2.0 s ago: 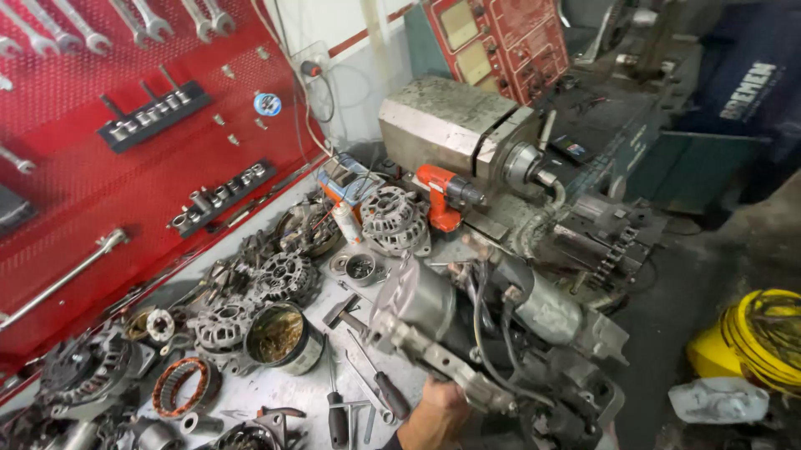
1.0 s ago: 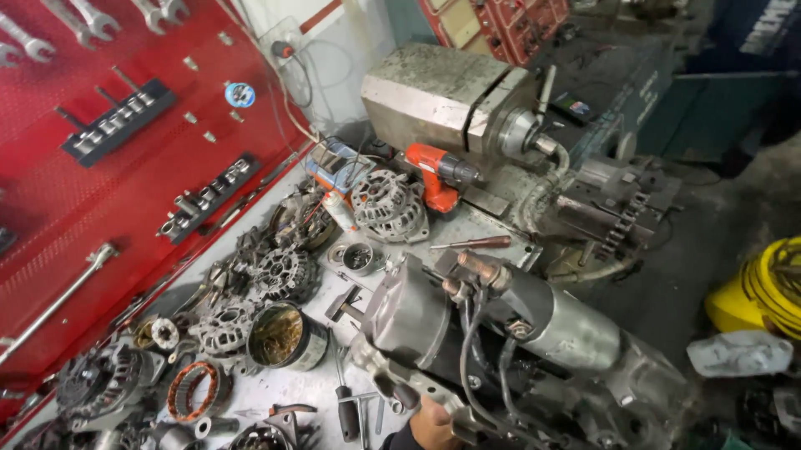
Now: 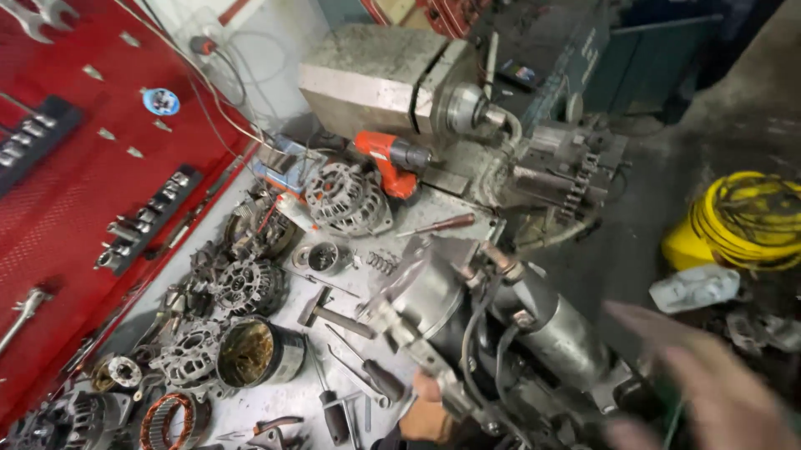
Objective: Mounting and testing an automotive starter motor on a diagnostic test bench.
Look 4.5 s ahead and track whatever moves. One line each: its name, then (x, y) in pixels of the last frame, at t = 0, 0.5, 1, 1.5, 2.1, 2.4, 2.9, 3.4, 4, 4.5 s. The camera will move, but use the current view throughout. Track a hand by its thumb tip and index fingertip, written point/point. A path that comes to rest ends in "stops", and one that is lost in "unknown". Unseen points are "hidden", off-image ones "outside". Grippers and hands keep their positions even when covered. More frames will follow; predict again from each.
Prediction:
silver and black starter motor: hidden (543, 389) (541, 389) (542, 391) (547, 397) (546, 397) (556, 398) (554, 397) (551, 397) (548, 406)
right hand: (614, 392)/(635, 311) (574, 421)/(609, 325) (580, 421)/(605, 334) (581, 418)/(611, 341) (601, 449)/(592, 424) (603, 438)/(619, 433) (597, 420)/(632, 352) outside/(603, 404) outside/(585, 440) outside/(635, 425)

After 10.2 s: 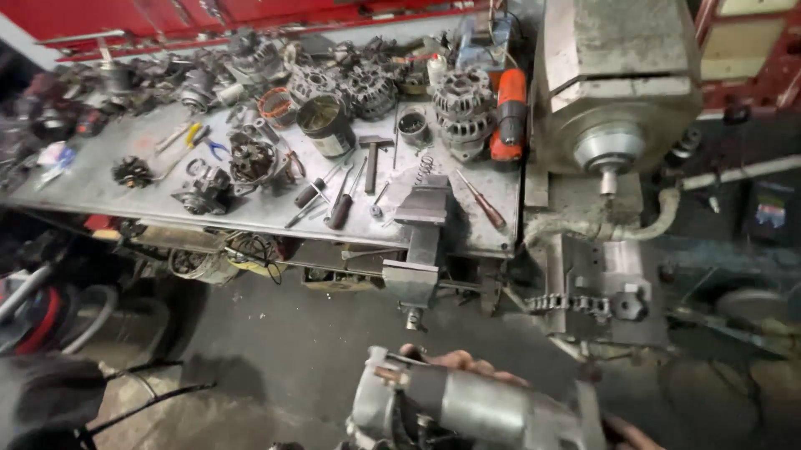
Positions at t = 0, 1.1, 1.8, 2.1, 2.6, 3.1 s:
silver and black starter motor: (469, 413) (323, 384) (326, 381) (335, 380) stops
left hand: outside (274, 343)/(274, 349) (286, 347)/(287, 358) (298, 348)/(297, 353) (306, 342)/(308, 346) (311, 339)/(309, 346)
right hand: (615, 442)/(599, 421) (449, 396)/(464, 370) (475, 414)/(460, 380) (443, 394)/(447, 370) (451, 417)/(449, 381) (452, 425)/(452, 382)

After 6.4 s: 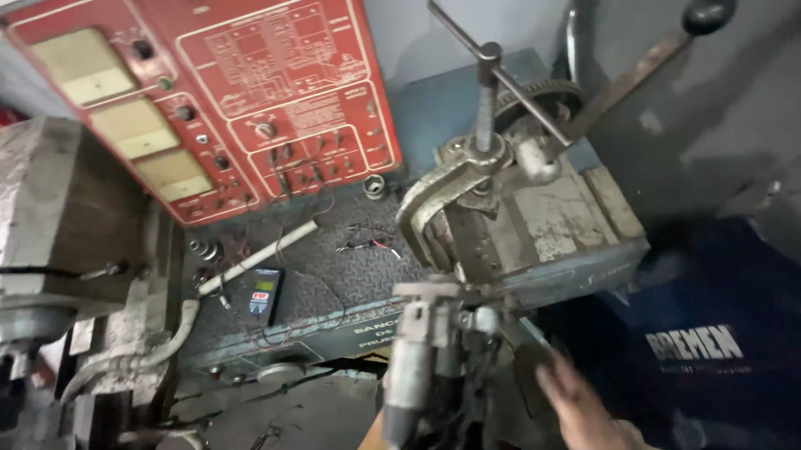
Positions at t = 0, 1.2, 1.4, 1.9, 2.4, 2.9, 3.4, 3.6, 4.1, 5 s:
silver and black starter motor: hidden (519, 316) (512, 305) (515, 297) (508, 285) (498, 273) (499, 276) (502, 276) (507, 277) (510, 279)
right hand: (550, 376)/(538, 349) (549, 353)/(544, 316) (547, 332)/(538, 302) (576, 365)/(567, 331) (556, 358)/(561, 314) (508, 336)/(530, 267) (511, 327)/(533, 268) (513, 329)/(536, 270) stops

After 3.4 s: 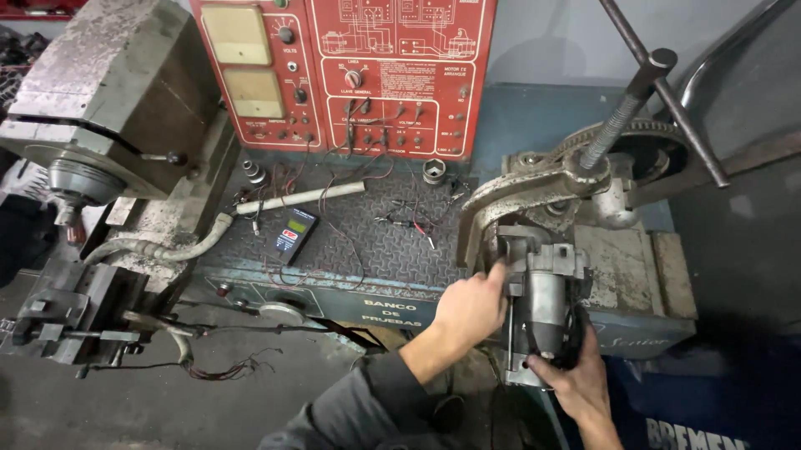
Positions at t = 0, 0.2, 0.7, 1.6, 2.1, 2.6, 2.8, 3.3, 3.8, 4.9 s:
silver and black starter motor: (544, 306) (545, 308) (550, 311) (556, 313) (558, 307) (560, 291) (552, 285) (541, 273) (535, 264) (535, 262)
curved cast metal clamp arm: (516, 190) (516, 190) (516, 190) (516, 190) (516, 190) (516, 190) (516, 190) (516, 190) (527, 198) (532, 197)
left hand: (506, 295)/(496, 270) (499, 285)/(520, 238) (486, 297)/(485, 283) (579, 249)/(545, 204) (609, 260)/(562, 241) (603, 257)/(548, 242) (589, 269)/(532, 250) (451, 284)/(443, 269) (483, 246)/(478, 187) (484, 254)/(478, 202)
right hand: (533, 361)/(578, 314) (535, 363)/(580, 316) (539, 364)/(585, 313) (534, 365)/(587, 317) (528, 343)/(575, 304) (523, 312)/(581, 275) (521, 309)/(583, 274) (520, 305)/(579, 272) (524, 294)/(570, 278) (553, 274)/(605, 273)

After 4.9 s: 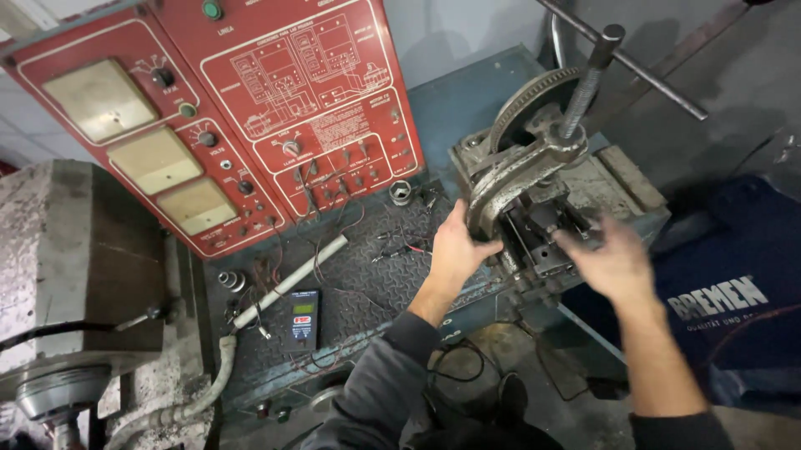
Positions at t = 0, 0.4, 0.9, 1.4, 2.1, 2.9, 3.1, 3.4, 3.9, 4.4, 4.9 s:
threaded clamp screw with T-handle: (606, 48) (613, 50) (620, 42) (600, 59) (590, 45) (598, 75) (601, 68) (604, 59) (603, 64) (603, 64) (619, 55)
left hand: (500, 244)/(469, 203) (497, 244)/(471, 198) (496, 245)/(470, 194) (495, 244)/(475, 202) (494, 240)/(478, 193) (497, 229)/(501, 189) (497, 231)/(502, 193) (497, 228)/(501, 194) (500, 224)/(503, 186) (499, 224)/(501, 181) (496, 218)/(494, 181)
right hand: (565, 231)/(604, 208) (665, 65)/(627, 10) (601, 52)/(667, 16) (541, 73)/outside (586, 34)/outside (589, 95)/(596, 18) (538, 73)/(545, 3) (650, 37)/outside (541, 209)/(564, 172) (524, 209)/(569, 180) (676, 98)/outside

